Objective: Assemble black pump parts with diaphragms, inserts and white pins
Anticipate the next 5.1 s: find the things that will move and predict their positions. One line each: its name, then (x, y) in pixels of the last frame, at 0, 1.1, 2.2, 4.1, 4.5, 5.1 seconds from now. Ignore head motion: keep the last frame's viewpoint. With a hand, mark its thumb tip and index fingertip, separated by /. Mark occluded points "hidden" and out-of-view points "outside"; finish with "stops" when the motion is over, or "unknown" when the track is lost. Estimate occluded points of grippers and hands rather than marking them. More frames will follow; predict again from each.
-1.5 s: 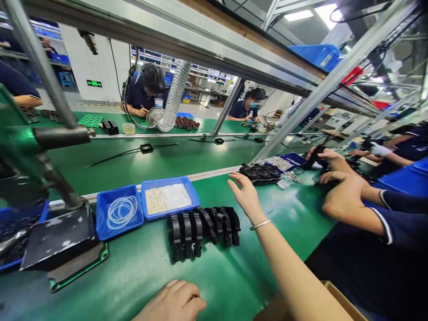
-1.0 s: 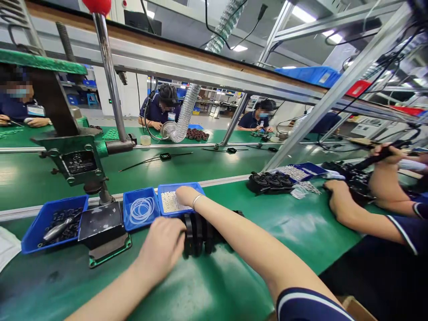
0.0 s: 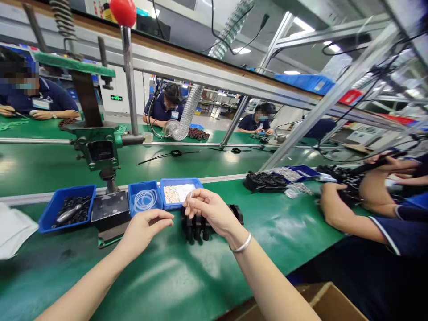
black round pump cover: (187, 226) (187, 226) (187, 226) (186, 214) (173, 220) (168, 224)
white pin: (187, 204) (118, 257) (131, 276) (177, 228) (166, 236) (161, 244)
small white insert ring: hidden (115, 251) (127, 273) (176, 227) (166, 234) (160, 242)
left hand: (171, 220)/(173, 219) (115, 251)/(115, 258) (130, 274)/(123, 277) (121, 153)/(117, 148) unknown
right hand: (188, 199)/(188, 201) (110, 264)/(121, 268) (130, 284)/(132, 289) (176, 232)/(175, 232) (167, 241)/(165, 244) (162, 247)/(160, 252)

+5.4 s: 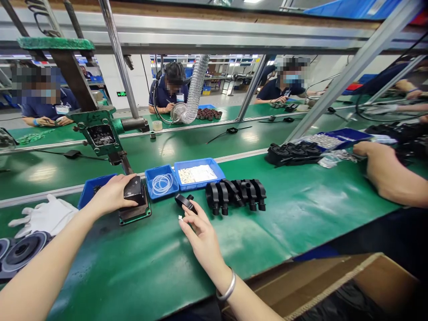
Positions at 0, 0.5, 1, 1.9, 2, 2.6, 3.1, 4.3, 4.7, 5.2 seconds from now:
black round pump cover: (186, 203) (185, 204) (185, 204) (176, 206) (174, 207) (150, 223) (132, 237) (132, 230) (138, 230) (131, 233)
white pin: (181, 218) (180, 219) (180, 219) (180, 218) (180, 218) (183, 219) (156, 221) (145, 238) stops
small white insert ring: (180, 217) (179, 217) (180, 217) (179, 216) (179, 217) (183, 216) (156, 219) (144, 237) (146, 238) hidden
left hand: (136, 202)/(137, 176) (137, 202)/(136, 176) (137, 201)/(136, 175) (105, 210)/(104, 210) (104, 208)/(101, 211) (121, 223)/(124, 211) (131, 220)/(146, 215) (134, 233)/(144, 218) (137, 237)/(148, 220) (141, 241)/(142, 217)
right hand: (182, 221)/(181, 226) (182, 221)/(181, 227) (182, 221)/(181, 227) (179, 225)/(179, 221) (179, 225)/(180, 222) (183, 223)/(180, 223) (156, 224)/(159, 230) (151, 244)/(147, 246) (152, 246)/(148, 248) (149, 242)/(144, 238)

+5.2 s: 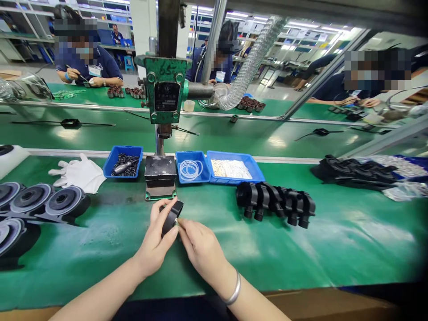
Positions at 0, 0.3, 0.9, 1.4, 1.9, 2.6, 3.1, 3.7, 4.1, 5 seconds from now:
black round pump cover: (171, 218) (174, 219) (176, 218) (188, 232) (187, 216) (178, 209) (176, 211) (170, 223) stops
black pump body with gray rim: (66, 203) (66, 203) (66, 203) (66, 203) (70, 202) (168, 230) (166, 229) (161, 231) (159, 233) (160, 234)
white pin: (177, 222) (180, 224) (180, 222) (180, 248) (184, 228) (169, 221) hidden hidden hidden hidden
left hand: (174, 226)/(177, 201) (176, 229)/(181, 204) (173, 231)/(185, 205) (178, 241)/(190, 219) (76, 222)/(79, 187) (168, 258)/(166, 205) (166, 251)/(165, 200) (169, 252)/(167, 204) stops
right hand: (182, 228)/(175, 222) (186, 227)/(183, 233) (185, 224)/(182, 232) (185, 222)/(178, 222) (198, 210)/(190, 205) (180, 198)/(178, 197) (176, 204)/(176, 202) (170, 224)/(170, 213) stops

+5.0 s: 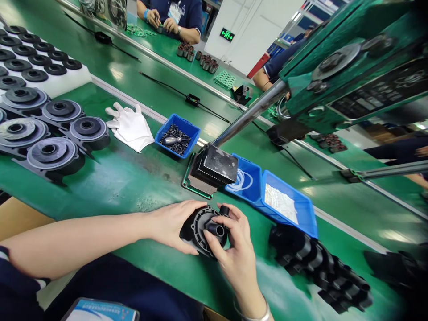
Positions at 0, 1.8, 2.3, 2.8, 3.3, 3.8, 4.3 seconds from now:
black round pump cover: (210, 231) (252, 152) (247, 151) (249, 156) (213, 228) stops
black pump body with gray rim: (194, 232) (247, 161) (242, 161) (243, 165) (202, 235) stops
left hand: (195, 257)/(208, 205) (238, 177)/(249, 140) (237, 176)/(242, 139) (237, 183)/(240, 141) (204, 256)/(213, 208) (198, 259)/(212, 209) (197, 256)/(212, 211)

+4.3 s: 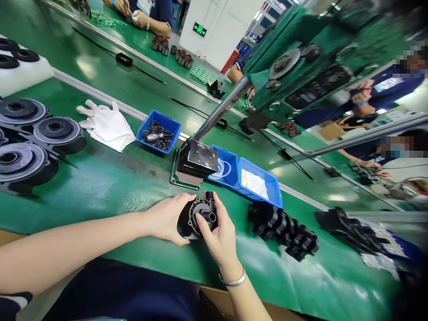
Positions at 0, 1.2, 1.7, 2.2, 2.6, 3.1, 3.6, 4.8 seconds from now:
black round pump cover: (203, 215) (348, 224) (365, 215) (362, 219) (362, 219) (362, 219) (362, 219) hidden
black pump body with gray rim: (190, 222) (338, 226) (351, 219) (351, 223) (351, 223) (351, 223) (351, 223) hidden
white pin: hidden hidden hidden hidden hidden (289, 181) (330, 200) (222, 227)
right hand: (199, 214)/(213, 192) (332, 222)/(356, 225) (352, 207)/(370, 208) (258, 180)/(260, 179) (259, 181)/(261, 178) (284, 186)/(291, 185) (332, 204)/(319, 203) (232, 236)/(222, 238)

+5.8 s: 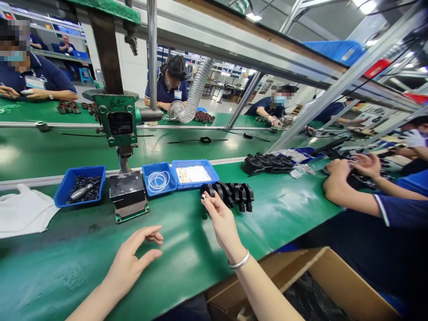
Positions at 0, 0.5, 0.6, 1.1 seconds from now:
black round pump cover: (176, 217) (156, 227) (151, 226) (150, 226)
white pin: (170, 228) (179, 223) (170, 223) (148, 229)
small white insert ring: (169, 226) (179, 220) (170, 220) (147, 227)
left hand: (158, 248)/(160, 228) (147, 231)/(148, 212) (135, 222)/(144, 212) (134, 221)/(142, 214)

